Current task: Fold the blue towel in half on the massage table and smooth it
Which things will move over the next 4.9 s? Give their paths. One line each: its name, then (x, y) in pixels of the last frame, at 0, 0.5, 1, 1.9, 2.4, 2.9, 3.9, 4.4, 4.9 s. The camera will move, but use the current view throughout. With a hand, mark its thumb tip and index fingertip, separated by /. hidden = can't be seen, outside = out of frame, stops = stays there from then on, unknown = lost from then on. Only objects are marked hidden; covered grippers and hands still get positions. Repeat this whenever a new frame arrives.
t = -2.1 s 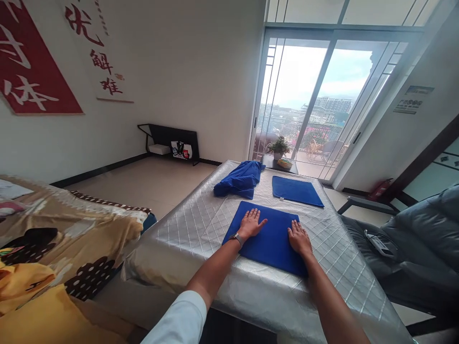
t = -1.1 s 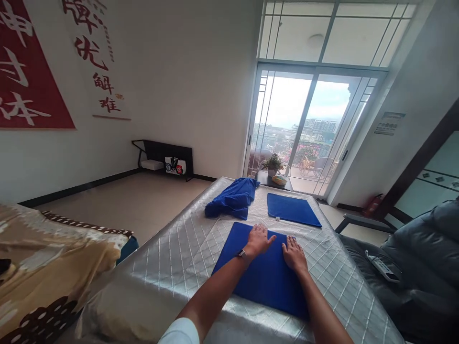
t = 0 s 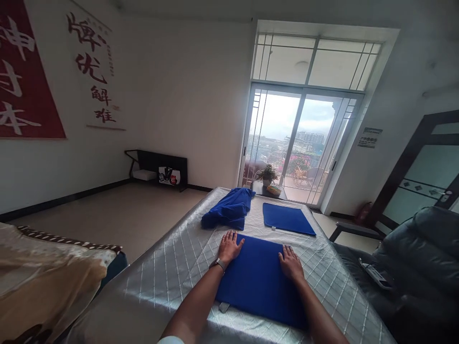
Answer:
left hand: (243, 240)/(236, 233) (251, 236)/(241, 230) (271, 253)/(267, 244) (290, 257)/(286, 248) (242, 244)/(236, 236) (279, 264)/(273, 252) (265, 273)/(258, 256) (248, 276)/(241, 260) (237, 277)/(228, 260)
right hand: (280, 255)/(283, 246) (280, 258)/(284, 249) (281, 258)/(284, 250) (281, 263)/(283, 250) (279, 258)/(284, 249) (280, 258)/(284, 249) (284, 285)/(288, 271) (283, 285)/(288, 271) (284, 297)/(287, 280)

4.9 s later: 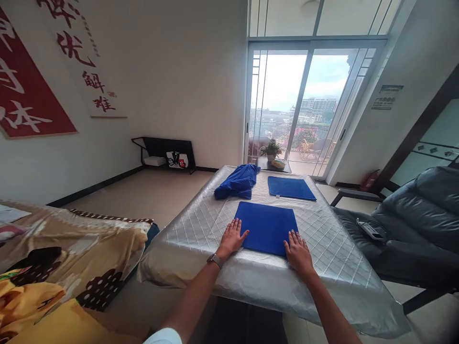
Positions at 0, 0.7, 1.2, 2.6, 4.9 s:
blue towel: (265, 227) (265, 227) (265, 227) (265, 226) (301, 215)
left hand: (248, 230)/(240, 220) (278, 243)/(275, 230) (246, 238)/(239, 226) (249, 250)/(243, 243) (264, 179)/(265, 179)
right hand: (286, 242)/(289, 232) (284, 245)/(289, 234) (285, 245)/(289, 234) (297, 247)/(294, 248) (338, 182)/(336, 183)

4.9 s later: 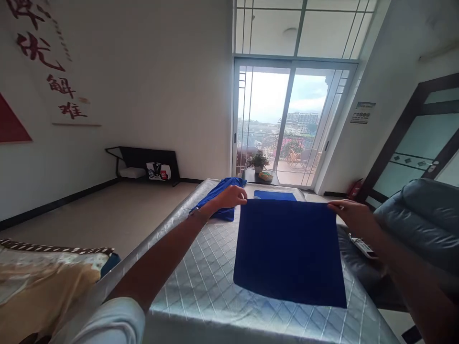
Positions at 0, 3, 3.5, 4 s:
blue towel: (289, 250) (277, 201) stops
blue towel: (221, 191) (222, 253) (262, 260) (334, 299)
left hand: (244, 202)/(245, 202) (268, 283)/(269, 283) (314, 288)/(314, 279) unknown

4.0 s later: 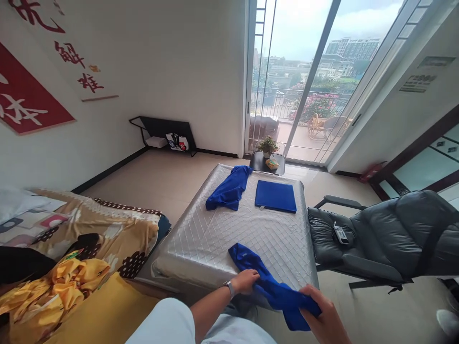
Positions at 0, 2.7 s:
blue towel: (271, 285) (243, 259)
right hand: (301, 304)/(297, 296) (300, 256)/(300, 258)

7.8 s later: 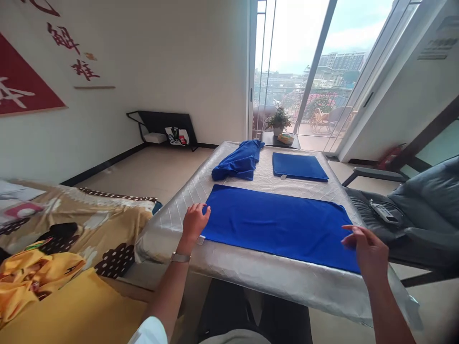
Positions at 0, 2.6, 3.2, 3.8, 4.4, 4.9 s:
left hand: (209, 210)/(208, 208) (210, 207)/(208, 202) (216, 185)/(215, 186) (239, 188)/(242, 186) (245, 194)/(245, 188) (227, 191)/(225, 184)

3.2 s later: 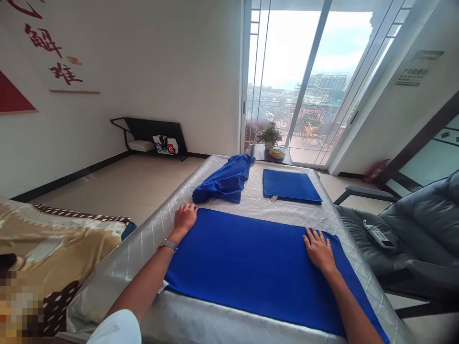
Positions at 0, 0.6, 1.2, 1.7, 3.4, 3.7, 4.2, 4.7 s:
left hand: (197, 209)/(195, 209) (223, 214)/(226, 210) (230, 221)/(230, 211) (209, 215)/(208, 205) (194, 246)/(193, 231) (193, 248)/(194, 232) (262, 234)/(264, 220) (218, 216)/(216, 207)
right hand: (304, 238)/(306, 228) (315, 237)/(317, 227) (252, 227)/(255, 217) (318, 240)/(322, 230) unknown

